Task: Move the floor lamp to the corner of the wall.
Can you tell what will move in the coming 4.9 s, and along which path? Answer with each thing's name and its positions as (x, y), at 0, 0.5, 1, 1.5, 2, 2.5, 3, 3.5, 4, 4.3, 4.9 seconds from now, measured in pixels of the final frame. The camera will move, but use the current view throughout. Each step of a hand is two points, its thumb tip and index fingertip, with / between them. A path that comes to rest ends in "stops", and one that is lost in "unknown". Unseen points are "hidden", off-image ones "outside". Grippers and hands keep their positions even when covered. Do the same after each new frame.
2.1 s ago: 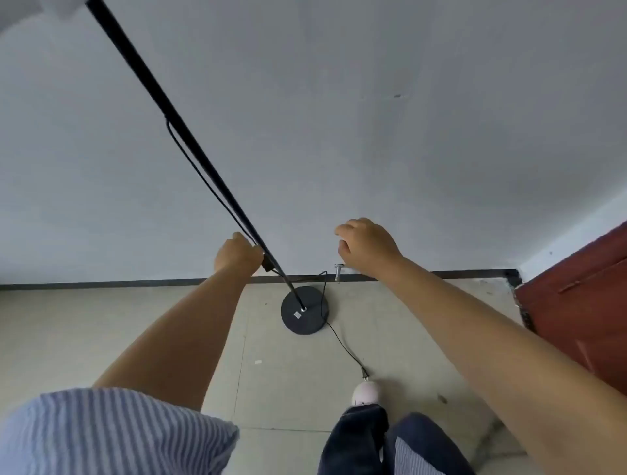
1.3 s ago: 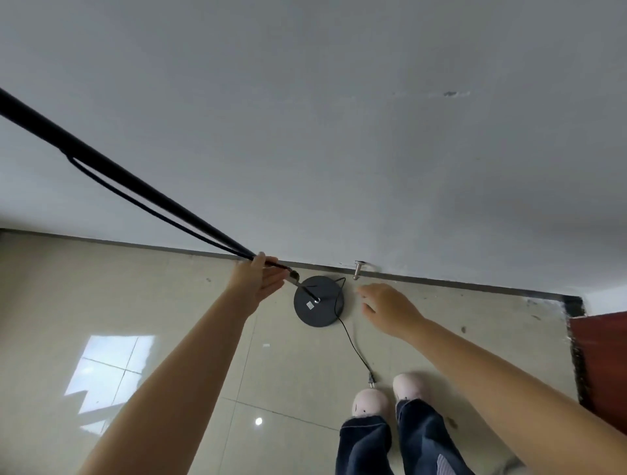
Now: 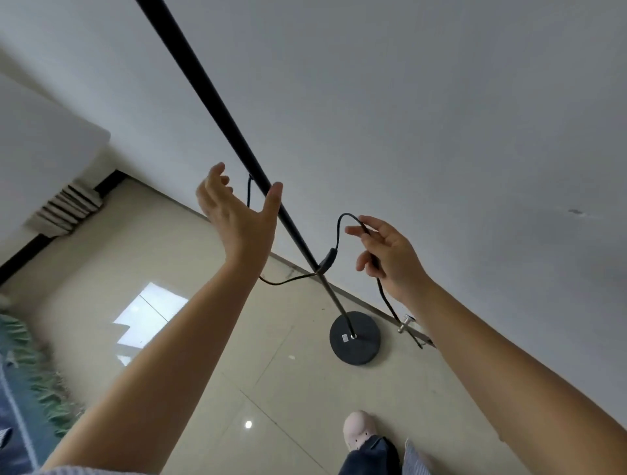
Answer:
black floor lamp with white shade: (266, 188) (234, 168) (100, 219) outside outside outside outside outside outside outside outside
black power cord with inline switch: (340, 220) (311, 275) (254, 297) (142, 303) (65, 266) outside outside outside outside outside outside
left hand: (272, 186)/(226, 168) (204, 111)/(198, 123) (29, 179)/(15, 175) outside outside outside outside outside outside outside outside
right hand: (362, 237)/(355, 221) (277, 244)/(277, 242) (177, 260)/(186, 267) (28, 284)/(24, 288) outside outside outside outside outside outside outside

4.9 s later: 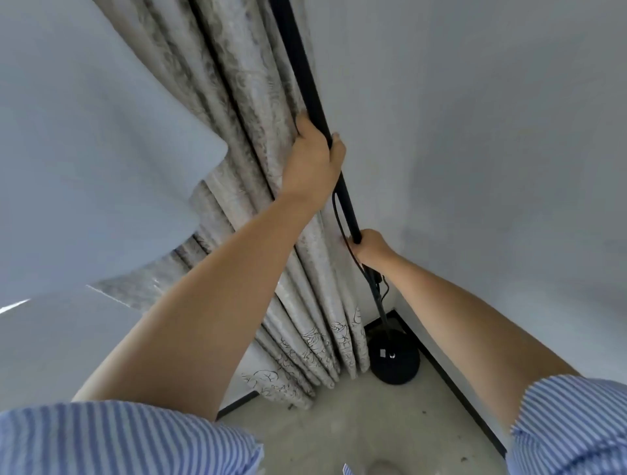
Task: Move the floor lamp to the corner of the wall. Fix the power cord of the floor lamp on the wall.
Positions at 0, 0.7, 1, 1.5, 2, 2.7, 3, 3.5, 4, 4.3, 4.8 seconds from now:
black floor lamp with white shade: (342, 191) (422, 195) stops
black power cord with inline switch: (377, 279) (438, 316) (452, 461) outside outside outside (533, 449) (479, 349) (475, 337) stops
left hand: (330, 131)/(293, 110) (390, 230)/(377, 207) (382, 399)/(383, 368) outside outside outside (478, 408)/(469, 408) (452, 325)/(453, 324) (444, 317)/(449, 321) (441, 313)/(443, 316) (437, 314)/(442, 322)
right hand: (339, 236)/(350, 251) (459, 332)/(464, 327) outside outside unknown

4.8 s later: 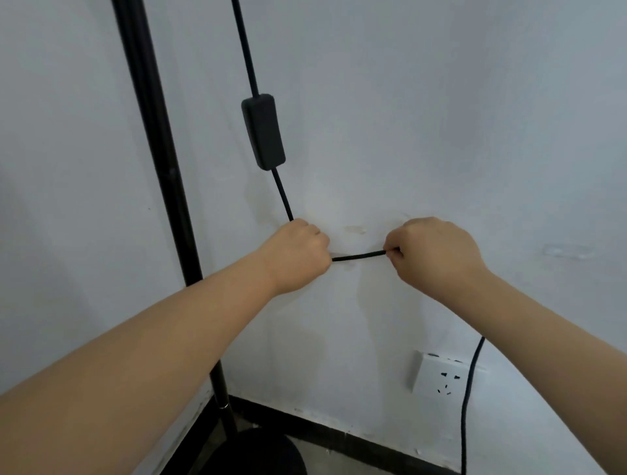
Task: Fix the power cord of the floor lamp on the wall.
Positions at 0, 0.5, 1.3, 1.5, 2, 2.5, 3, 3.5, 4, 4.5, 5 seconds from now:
black power cord with inline switch: (355, 257) (372, 267) (495, 329) (532, 304) (561, 256) (623, 244) outside (559, 281) (564, 274) (560, 276) (564, 284)
left hand: (270, 279)/(286, 279) (296, 268)/(316, 273) (443, 316)/(427, 320) (449, 309)/(452, 302) (529, 251)/(513, 244) (536, 265)/(559, 251) outside/(606, 274) (528, 360)/(554, 368) (573, 338)/(577, 347) (599, 336)/(593, 335) (599, 344)/(591, 360)
right hand: (402, 239)/(388, 243) (415, 270)/(406, 271) (553, 354)/(546, 368) (600, 310)/(587, 313) (622, 235)/(602, 241) outside outside outside outside outside outside

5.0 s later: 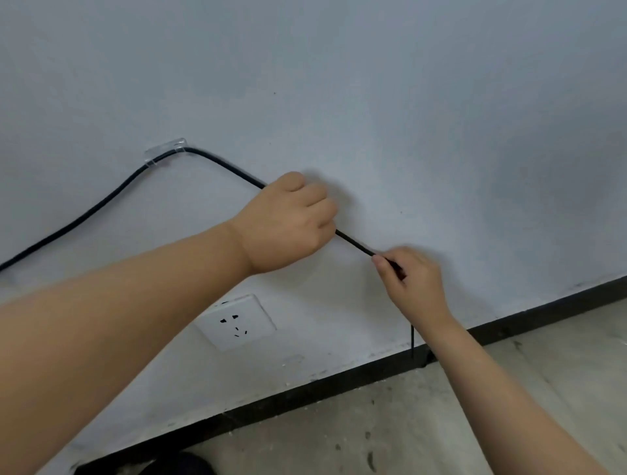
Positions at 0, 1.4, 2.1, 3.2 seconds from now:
black power cord with inline switch: (250, 179) (320, 315) (310, 324) (340, 310)
left hand: (288, 223)/(288, 241) (283, 417)/(295, 411) (255, 404)/(263, 407) (251, 391)/(248, 373)
right hand: (376, 257)/(377, 265) (296, 372)/(289, 385) (296, 354)/(292, 364) (335, 342)/(331, 358)

